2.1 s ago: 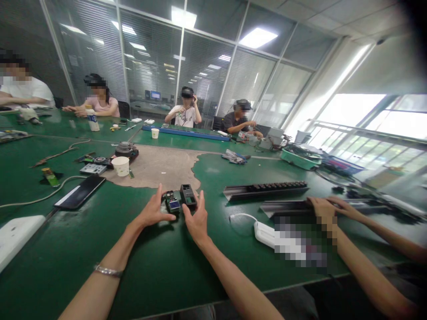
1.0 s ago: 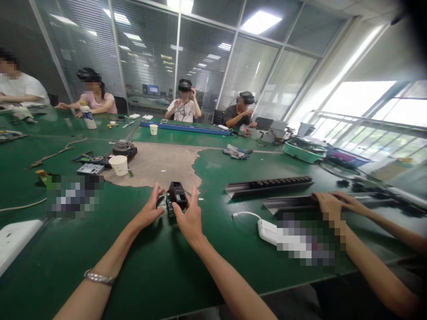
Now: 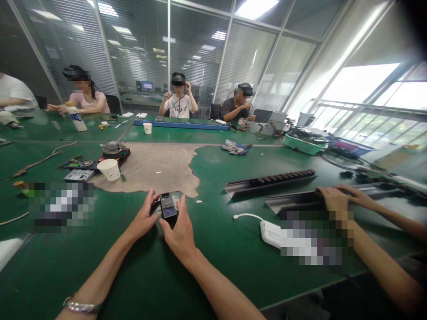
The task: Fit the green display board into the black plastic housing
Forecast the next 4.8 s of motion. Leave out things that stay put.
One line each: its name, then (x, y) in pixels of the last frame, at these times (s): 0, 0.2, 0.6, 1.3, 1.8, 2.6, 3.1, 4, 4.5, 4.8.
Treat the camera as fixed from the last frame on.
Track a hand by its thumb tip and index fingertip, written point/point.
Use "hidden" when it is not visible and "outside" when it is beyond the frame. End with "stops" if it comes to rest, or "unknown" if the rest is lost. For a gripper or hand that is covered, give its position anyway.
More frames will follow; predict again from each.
black plastic housing: (169, 209) (169, 208) (185, 193) (187, 206) (185, 202) (165, 207) (163, 209) (176, 195) (187, 204) (188, 205)
left hand: (157, 215)/(153, 188) (157, 215)/(153, 189) (159, 219)/(154, 189) (168, 226)/(154, 190) (161, 223)/(154, 190) (155, 216)/(149, 188) (154, 217)/(151, 188) (167, 229)/(156, 192) stops
right hand: (164, 221)/(183, 197) (164, 220)/(182, 196) (182, 207)/(204, 189) (185, 216)/(203, 198) (186, 211)/(206, 194) (162, 217)/(181, 192) (160, 221)/(180, 194) (174, 210)/(197, 188) (186, 214)/(203, 194) (185, 216)/(203, 196)

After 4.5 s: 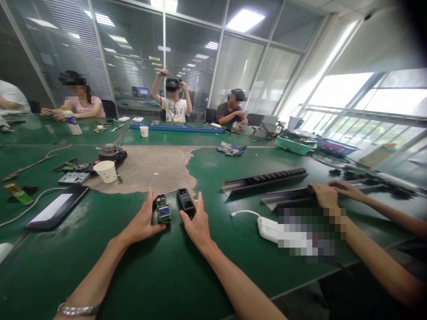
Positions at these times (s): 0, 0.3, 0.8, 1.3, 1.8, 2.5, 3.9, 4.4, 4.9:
black plastic housing: (186, 202) (187, 203) (169, 198) (163, 203) (162, 206) (162, 208) (187, 201) (164, 203) (164, 205)
left hand: (165, 226)/(152, 189) (163, 227)/(154, 190) (152, 203)/(144, 187) (150, 197)/(143, 187) (150, 196)/(144, 187) (151, 196)/(149, 188) stops
right hand: (185, 212)/(202, 192) (184, 214)/(201, 194) (169, 211)/(188, 186) (160, 214)/(177, 188) (160, 218)/(178, 191) (159, 218)/(178, 193) (186, 211)/(204, 191) (161, 212)/(179, 186) (162, 219)/(178, 191)

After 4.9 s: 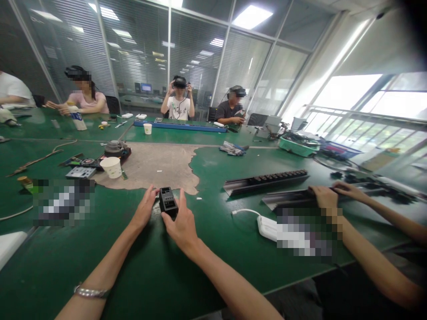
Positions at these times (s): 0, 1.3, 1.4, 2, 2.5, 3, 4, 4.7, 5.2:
black plastic housing: (169, 202) (179, 190) (186, 193) (191, 203) (177, 196) (168, 199) (169, 203) (187, 198) (182, 192)
left hand: (153, 191)/(154, 185) (163, 208)/(154, 184) (168, 218)/(155, 185) (169, 226)/(157, 186) (168, 222)/(157, 185) (155, 210)/(150, 183) (157, 195)/(152, 185) (154, 189)/(157, 185) (154, 189)/(159, 185)
right hand: (166, 215)/(182, 189) (175, 206)/(196, 183) (182, 205)/(202, 184) (187, 216)/(206, 195) (175, 207)/(194, 185) (164, 208)/(182, 185) (166, 216)/(181, 191) (185, 209)/(203, 190) (181, 202)/(200, 185)

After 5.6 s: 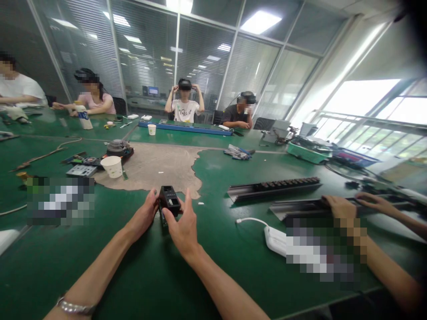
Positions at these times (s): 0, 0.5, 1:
black plastic housing: (170, 200) (166, 209) (166, 208)
right hand: (167, 211)/(188, 188) (164, 221)/(181, 195) (163, 221)/(180, 197)

